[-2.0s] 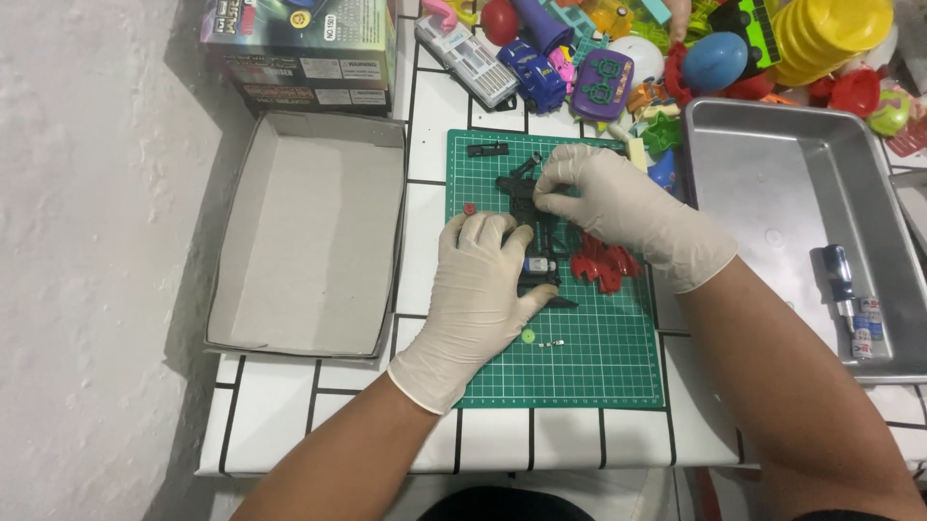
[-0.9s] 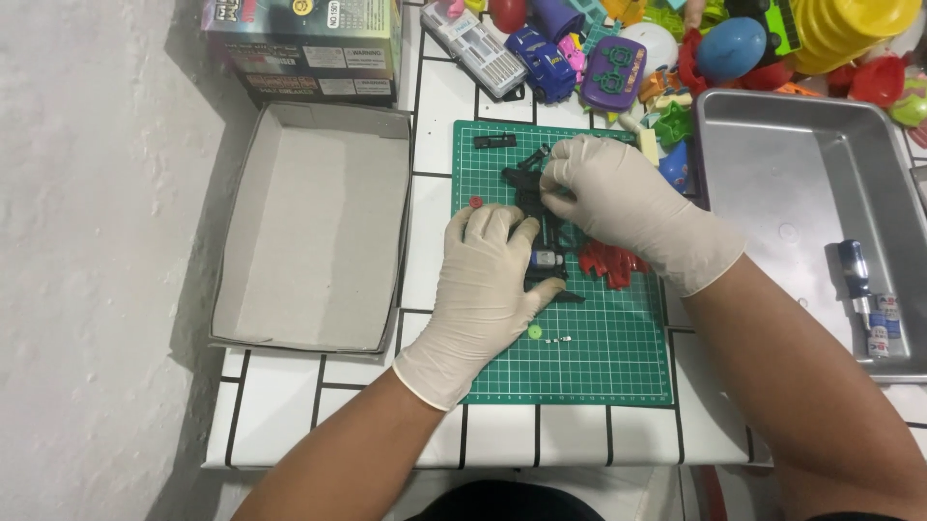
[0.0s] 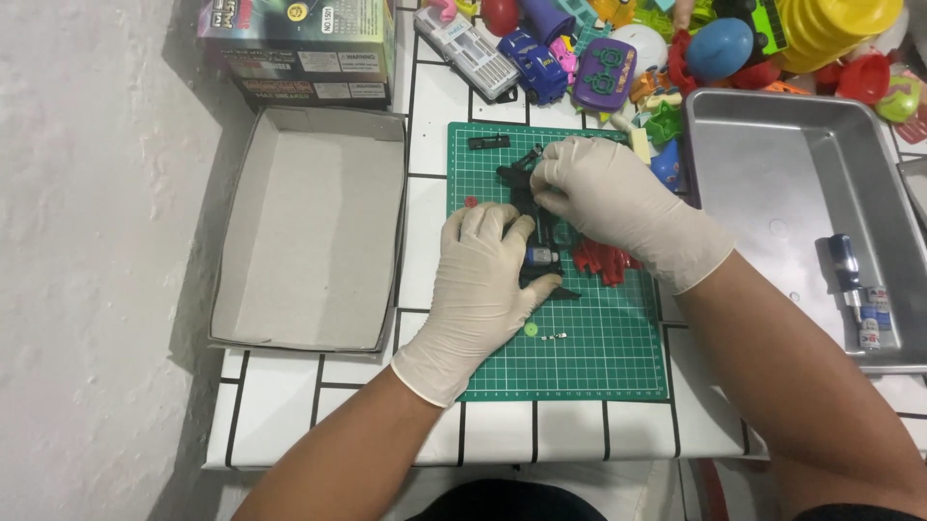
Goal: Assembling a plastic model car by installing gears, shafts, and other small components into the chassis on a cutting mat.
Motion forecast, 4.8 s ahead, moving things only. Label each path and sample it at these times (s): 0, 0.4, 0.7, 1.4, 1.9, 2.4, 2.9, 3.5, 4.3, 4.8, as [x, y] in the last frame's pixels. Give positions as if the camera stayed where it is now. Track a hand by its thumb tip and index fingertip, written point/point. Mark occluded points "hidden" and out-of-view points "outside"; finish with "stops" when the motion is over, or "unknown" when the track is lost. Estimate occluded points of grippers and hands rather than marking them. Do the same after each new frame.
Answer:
small metal contact piece: [556, 336] [556, 336] [556, 336] [573, 246] [557, 228] [548, 223] hidden hidden hidden hidden
left hand: [555, 280]/[531, 226] [552, 281]/[530, 227] [561, 281]/[535, 230] [566, 253]/[559, 234] [557, 241]/[559, 232] [541, 222]/[540, 220] [529, 215]/[520, 181] [518, 233]/[509, 189] [519, 232]/[518, 192] [520, 233]/[520, 196]
right hand: [545, 197]/[546, 194] [551, 195]/[546, 192] [580, 347]/[578, 325] [585, 255]/[573, 246] [550, 236]/[544, 217] [558, 246]/[548, 212] [574, 213]/[575, 210] [546, 204]/[552, 204] [548, 206]/[552, 207] [555, 205]/[555, 199]

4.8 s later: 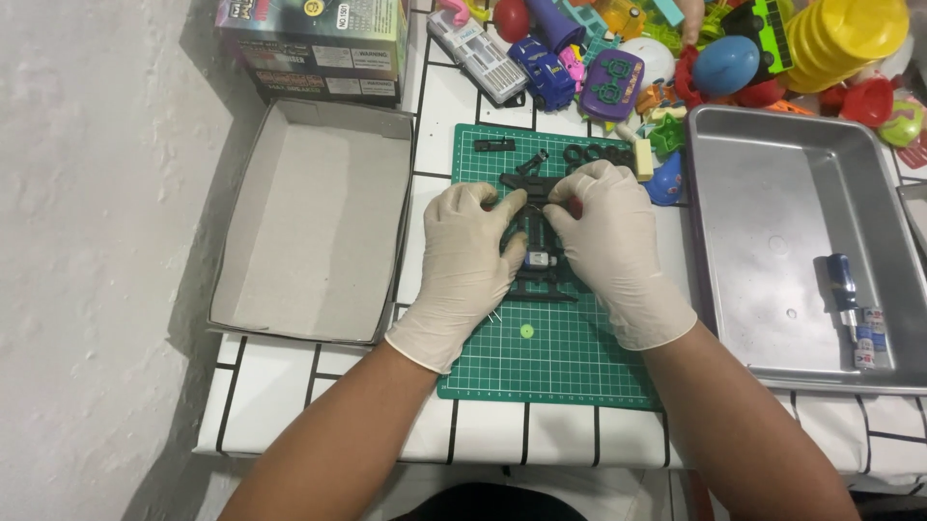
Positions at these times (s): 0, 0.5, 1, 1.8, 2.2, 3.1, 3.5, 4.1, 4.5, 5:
left hand: [519, 236]/[520, 199] [518, 236]/[521, 200] [518, 236]/[521, 200] [510, 211]/[513, 174] [514, 200]/[509, 158] [482, 209]/[485, 197] [496, 193]/[507, 174] [485, 196]/[498, 178] [505, 182]/[509, 171] [478, 129]/[481, 137]
right hand: [554, 210]/[555, 204] [548, 208]/[546, 198] [548, 208]/[541, 200] [639, 186]/[631, 134] [644, 194]/[685, 119] [715, 192]/[786, 129] [741, 192]/[775, 132] [702, 181]/[658, 185] [664, 183]/[639, 173] [640, 200]/[631, 169]

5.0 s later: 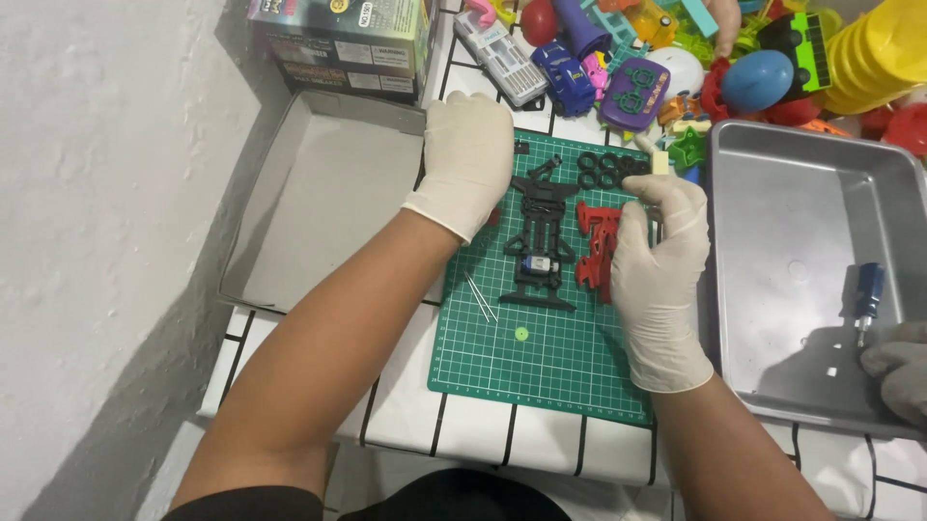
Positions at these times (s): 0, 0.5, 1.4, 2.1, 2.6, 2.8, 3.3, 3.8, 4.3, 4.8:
black car chassis: [542, 243] [542, 243] [542, 243] [542, 243] [542, 243] [542, 243] [542, 243] [549, 224] [569, 217] [567, 221]
black rectangular cover piece: [519, 146] [543, 143] [551, 192] [545, 192] [545, 193] [544, 193] [543, 191] [561, 172] [582, 188] [580, 192]
left hand: [487, 130]/[490, 137] [520, 148]/[510, 146] [529, 201]/[536, 183] [524, 198]/[528, 189] [525, 200]/[528, 191] [525, 201]/[529, 192] [524, 202]/[512, 202] [536, 179]/[536, 173] [547, 195]/[552, 169] [550, 193]/[555, 173]
right hand: [638, 211]/[629, 180] [628, 208]/[632, 169] [573, 211]/[576, 184] [565, 211]/[559, 190] [565, 208]/[559, 189] [566, 208]/[558, 190] [567, 210]/[562, 189] [580, 199]/[590, 176] [596, 213]/[612, 190] [601, 213]/[611, 197]

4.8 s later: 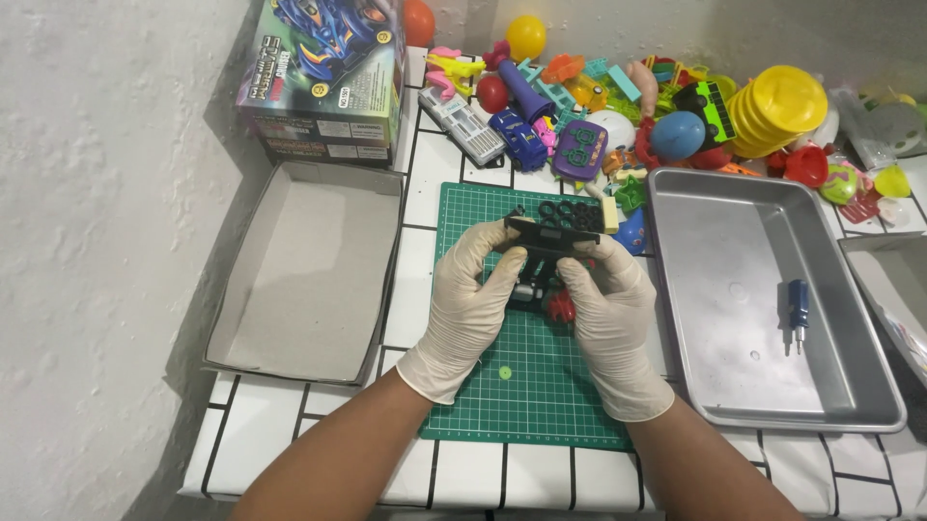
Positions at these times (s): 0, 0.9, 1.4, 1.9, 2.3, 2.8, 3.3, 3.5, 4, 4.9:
black car chassis: [540, 266] [541, 273] [535, 285] [519, 296] stops
black rectangular cover piece: [547, 240] [551, 247] [547, 240] [532, 249] [535, 252] [536, 254] [512, 252] [511, 255] [520, 259] [520, 259]
left hand: [523, 244]/[526, 226] [536, 255]/[530, 242] [531, 251]/[522, 238] [528, 251]/[519, 242] [530, 256]/[521, 247] [532, 255]/[525, 248] [447, 211]/[450, 189] [468, 229]/[473, 214] [471, 256]/[465, 258] [541, 304]/[522, 248]
right hand: [567, 257]/[574, 242] [556, 263]/[564, 248] [560, 250]/[557, 240] [532, 284]/[541, 219] [534, 284]/[540, 223] [540, 277]/[541, 232] [530, 268]/[520, 241] [527, 268]/[519, 243] [566, 253]/[557, 223] [560, 246]/[556, 231]

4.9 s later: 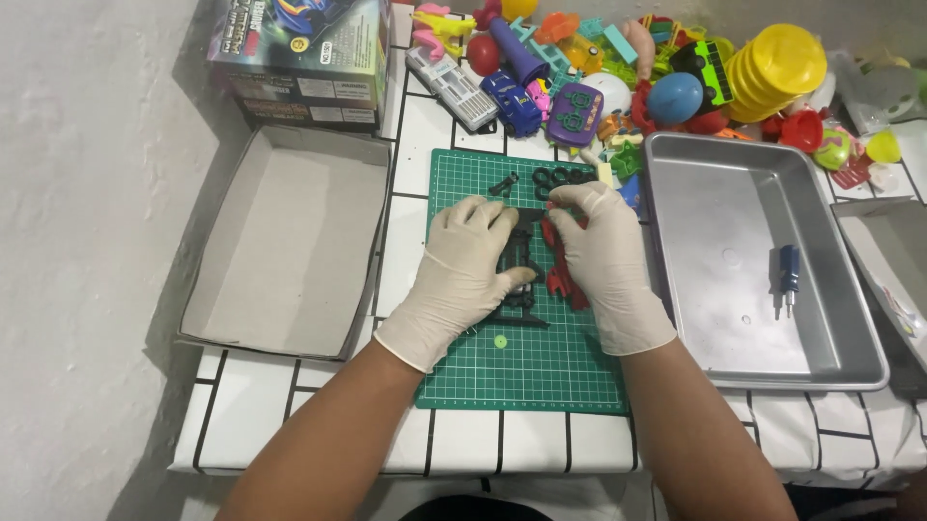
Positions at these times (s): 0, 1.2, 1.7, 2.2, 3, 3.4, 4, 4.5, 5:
small red roller: hidden hidden hidden [449, 226] [487, 212] [497, 211] [475, 210] stops
left hand: [537, 273]/[517, 216] [529, 279]/[506, 220] [528, 276]/[507, 218] [440, 212]/[442, 195] [490, 217]/[492, 210] [495, 247]/[464, 196] [500, 276]/[432, 195] stops
right hand: [555, 215]/[551, 198] [542, 223]/[529, 207] [563, 217]/[538, 211] [578, 194]/[559, 175] [500, 226]/[486, 209] [497, 215]/[492, 200] [478, 214]/[471, 201] [481, 216]/[473, 209] [495, 216]/[482, 214]

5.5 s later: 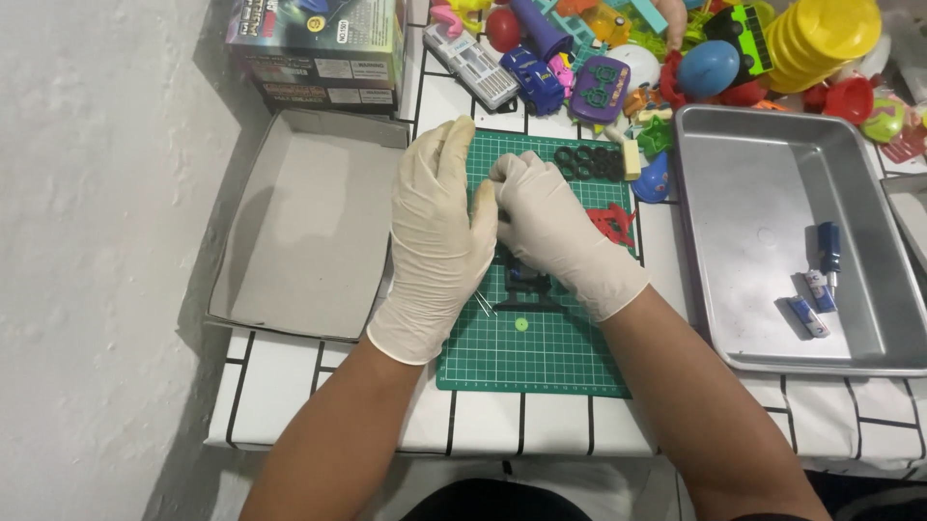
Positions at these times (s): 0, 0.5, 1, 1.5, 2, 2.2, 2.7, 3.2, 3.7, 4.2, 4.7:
small red roller: [531, 259] [585, 304] [570, 312] [564, 308] [574, 306] [574, 306] [574, 306] [574, 306] hidden hidden hidden
small red roller: hidden hidden hidden hidden hidden [471, 216] [485, 250] [499, 287] [516, 328] [513, 304] [500, 305]
left hand: [480, 180]/[467, 118] [546, 281]/[535, 205] [544, 282]/[537, 209] [542, 284]/[534, 207] [530, 225]/[521, 185] [471, 200]/[464, 200] [458, 207]/[463, 221] [473, 212]/[479, 214] [516, 326]/[521, 314] [485, 312]/[481, 290] [496, 317]/[485, 308]
right hand: [488, 216]/[493, 206] [581, 315]/[578, 290] [566, 320]/[569, 298] [562, 312]/[564, 299] [583, 328]/[595, 322] [622, 319]/[624, 311] [613, 327]/[603, 319] [608, 330]/[599, 318] [521, 336]/[517, 318] [519, 307]/[513, 294] [507, 307]/[501, 298]

